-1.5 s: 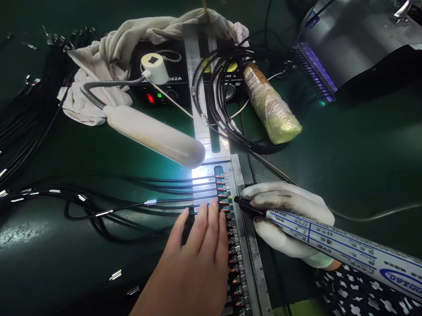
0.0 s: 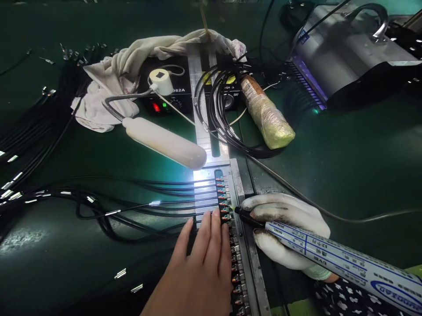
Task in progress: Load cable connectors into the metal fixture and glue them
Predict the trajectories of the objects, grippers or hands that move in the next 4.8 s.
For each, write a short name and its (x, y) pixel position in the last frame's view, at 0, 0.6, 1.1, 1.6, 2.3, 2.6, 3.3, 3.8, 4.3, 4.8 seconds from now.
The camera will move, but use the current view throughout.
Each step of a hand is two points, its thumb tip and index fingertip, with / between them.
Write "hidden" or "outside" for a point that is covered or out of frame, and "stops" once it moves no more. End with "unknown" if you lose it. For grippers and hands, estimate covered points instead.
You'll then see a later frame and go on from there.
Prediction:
blue-and-white glue syringe with black tip: (328, 255) (325, 248) (321, 245) (322, 246) (324, 247) (324, 246) (335, 264) (330, 261) (334, 264) (330, 260)
left hand: (233, 266)/(229, 230) (239, 270)/(229, 229) (232, 268)/(229, 231) (239, 274)/(230, 230) (237, 271)/(230, 230) (237, 270)/(230, 229) (234, 276)/(230, 234) stops
right hand: (255, 235)/(254, 218) (254, 229)/(252, 214) (252, 232)/(251, 213) (253, 230)/(253, 211) (254, 234)/(254, 214) (252, 232)/(251, 212) (257, 244)/(257, 225) (255, 244)/(254, 224) (258, 244)/(255, 227) (256, 240)/(255, 221)

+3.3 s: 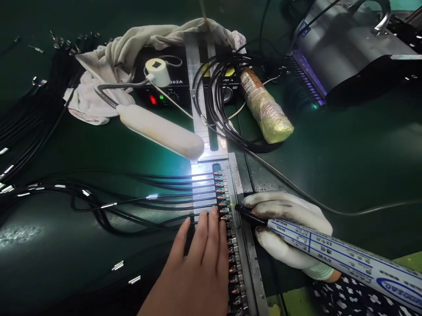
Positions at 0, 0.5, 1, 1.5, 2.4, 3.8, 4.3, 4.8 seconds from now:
blue-and-white glue syringe with black tip: (331, 252) (326, 250) (330, 252) (327, 248) (329, 252) (338, 279) (339, 280) (338, 277)
left hand: (231, 267)/(228, 227) (231, 267)/(227, 227) (229, 266)/(226, 227) (231, 267)/(227, 227) (230, 266)/(227, 226) (236, 279)/(226, 232) (237, 277)/(226, 232) (237, 275)/(226, 231)
right hand: (255, 235)/(255, 216) (252, 235)/(252, 216) (255, 235)/(253, 218) (253, 232)/(253, 213) (253, 234)/(253, 215) (253, 246)/(254, 229) (256, 249)/(255, 232) (255, 246)/(255, 229)

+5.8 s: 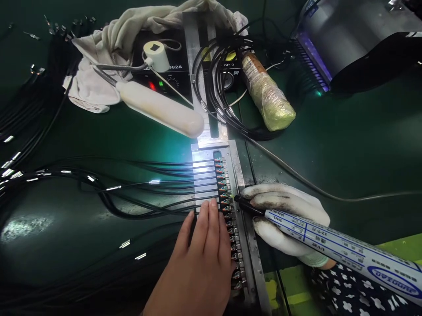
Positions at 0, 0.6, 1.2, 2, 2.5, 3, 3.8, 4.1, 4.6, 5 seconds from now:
blue-and-white glue syringe with black tip: (327, 243) (330, 245) (327, 241) (333, 257) (336, 260) (335, 258) (337, 261) (334, 259) (352, 272) (341, 278)
left hand: (235, 255)/(226, 216) (236, 256)/(226, 216) (237, 256)/(226, 215) (233, 274)/(229, 231) (236, 273)/(230, 229) (234, 274)/(229, 231) (233, 270)/(229, 230) (234, 272)/(229, 232) (235, 275)/(230, 232) (235, 282)/(232, 235)
right hand: (252, 223)/(252, 206) (254, 228)/(255, 210) (252, 221)/(253, 205) (254, 231)/(255, 215) (255, 235)/(256, 219) (255, 234)/(256, 217) (257, 237)/(256, 219) (255, 235)/(256, 217) (263, 242)/(265, 220) (257, 247)/(258, 229)

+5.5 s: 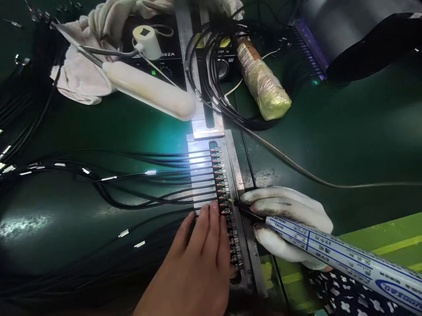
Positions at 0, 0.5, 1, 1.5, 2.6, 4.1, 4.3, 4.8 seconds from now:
blue-and-white glue syringe with black tip: (330, 251) (330, 252) (326, 247) (330, 254) (338, 255) (337, 268) (335, 266) (331, 261)
left hand: (232, 261)/(229, 222) (233, 260)/(229, 222) (231, 261)/(229, 224) (229, 261)/(229, 224) (231, 262)/(227, 223) (234, 275)/(230, 234) stops
right hand: (253, 228)/(252, 212) (252, 229)/(252, 213) (251, 226)/(251, 210) (254, 230)/(253, 215) (257, 230)/(258, 210) (256, 238)/(255, 224) (255, 237)/(255, 222) (254, 236)/(253, 218)

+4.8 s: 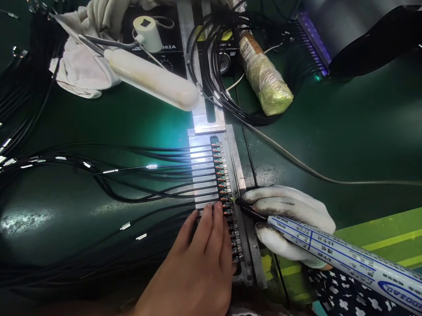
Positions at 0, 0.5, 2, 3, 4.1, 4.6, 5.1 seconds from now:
blue-and-white glue syringe with black tip: (331, 250) (335, 255) (338, 270) (344, 276) (353, 281) (341, 274) (340, 270)
left hand: (234, 264)/(232, 228) (234, 264)/(231, 225) (231, 276)/(231, 237) (235, 277)/(231, 236) (233, 269)/(231, 232) (227, 273)/(233, 241) (227, 273)/(233, 238)
right hand: (255, 227)/(254, 210) (257, 230)/(255, 215) (257, 238)/(257, 223) (261, 242)/(259, 228) (262, 245)/(264, 228) (258, 244)/(259, 226) (257, 242)/(257, 222)

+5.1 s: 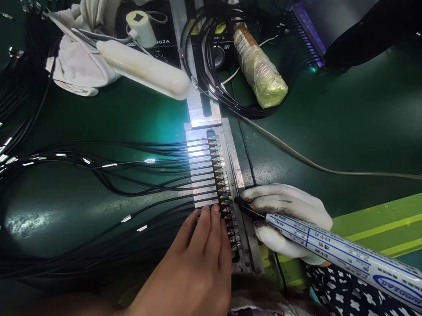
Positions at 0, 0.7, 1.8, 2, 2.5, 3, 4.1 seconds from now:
blue-and-white glue syringe with black tip: (329, 248) (337, 273) (341, 274) (341, 272) (337, 267) stops
left hand: (225, 259)/(230, 227) (226, 273)/(229, 240) (229, 270)/(230, 236) (228, 271)/(230, 236) (226, 272)/(230, 236) (226, 274)/(231, 237) (225, 275)/(232, 239)
right hand: (252, 228)/(252, 209) (255, 240)/(256, 225) (258, 239)/(257, 226) (256, 237)/(256, 225) (255, 234)/(256, 221) (256, 237)/(257, 222) (256, 237)/(255, 222)

